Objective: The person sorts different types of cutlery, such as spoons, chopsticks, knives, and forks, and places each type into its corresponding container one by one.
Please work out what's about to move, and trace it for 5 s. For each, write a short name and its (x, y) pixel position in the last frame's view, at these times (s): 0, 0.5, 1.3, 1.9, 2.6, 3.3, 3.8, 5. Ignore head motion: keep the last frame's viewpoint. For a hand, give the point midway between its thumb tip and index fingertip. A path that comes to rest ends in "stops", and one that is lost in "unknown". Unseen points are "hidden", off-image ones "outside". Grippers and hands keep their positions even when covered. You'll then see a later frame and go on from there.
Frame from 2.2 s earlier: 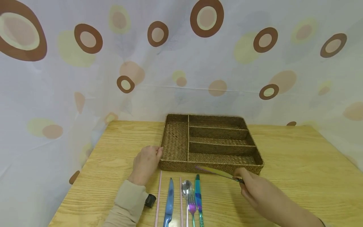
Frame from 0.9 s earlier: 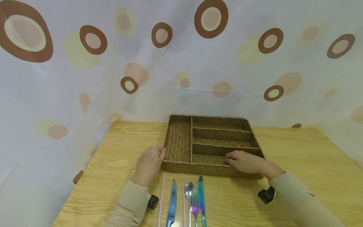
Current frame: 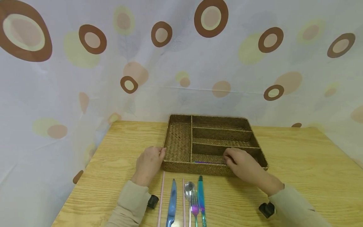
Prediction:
iridescent table knife: (203, 209) (203, 209) (203, 209) (213, 206) (219, 211) (226, 194) (230, 180) (225, 164)
right hand: (226, 157) (216, 175) (205, 224) (214, 223) (236, 220) unknown

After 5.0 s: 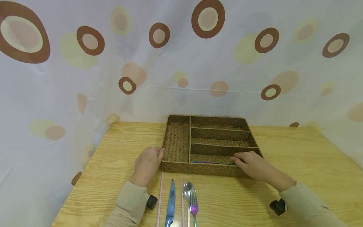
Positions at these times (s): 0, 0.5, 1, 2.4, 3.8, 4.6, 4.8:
iridescent fork: (195, 217) (195, 217) (195, 217) (195, 218) (211, 206) (216, 205) (218, 203)
right hand: (234, 159) (235, 161) (235, 159) (201, 220) (216, 214) (222, 208) (223, 204)

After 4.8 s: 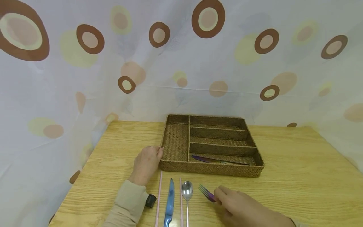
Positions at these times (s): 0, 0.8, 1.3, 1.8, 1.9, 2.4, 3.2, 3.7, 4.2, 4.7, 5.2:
iridescent fork: (217, 201) (232, 148) (223, 133) (221, 121) (221, 122) (219, 128) (220, 127) (214, 126) hidden hidden hidden
right hand: (222, 203) (222, 148) (217, 134) (218, 121) (218, 122) (217, 125) (216, 125) (215, 124) (215, 125) (216, 121) (214, 132)

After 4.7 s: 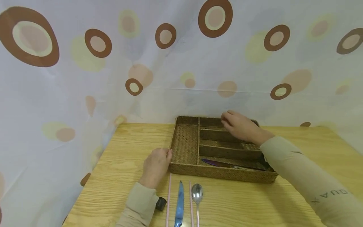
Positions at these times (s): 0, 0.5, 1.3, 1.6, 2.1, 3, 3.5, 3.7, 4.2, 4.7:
silver spoon: (197, 212) (197, 212) (197, 212) (197, 212) (200, 210) (211, 208) (212, 208) (214, 205) (220, 192) (228, 157)
right hand: (224, 122) (222, 133) (208, 203) outside outside (214, 224) (217, 219) (225, 212) (229, 190) (235, 157)

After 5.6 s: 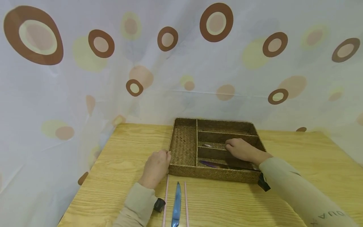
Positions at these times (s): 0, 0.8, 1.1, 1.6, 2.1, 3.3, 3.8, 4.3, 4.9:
silver spoon: (224, 149) (222, 148) (222, 149) (214, 147) stops
pink chopstick: (187, 211) (187, 211) (187, 211) (187, 211) (187, 211) (187, 211) (187, 212) (195, 212) (191, 213)
right hand: (228, 144) (227, 143) (227, 144) (227, 144) (219, 147) outside outside outside outside

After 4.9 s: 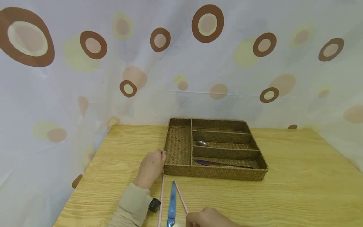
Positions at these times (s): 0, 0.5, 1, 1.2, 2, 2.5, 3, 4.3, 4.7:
pink chopstick: (187, 211) (192, 201) (195, 189) (193, 180) (188, 148) (183, 142) (180, 141) (175, 145) (176, 145)
right hand: outside (199, 217) (200, 204) (197, 189) (190, 151) (185, 145) (181, 143) (179, 153) (180, 155)

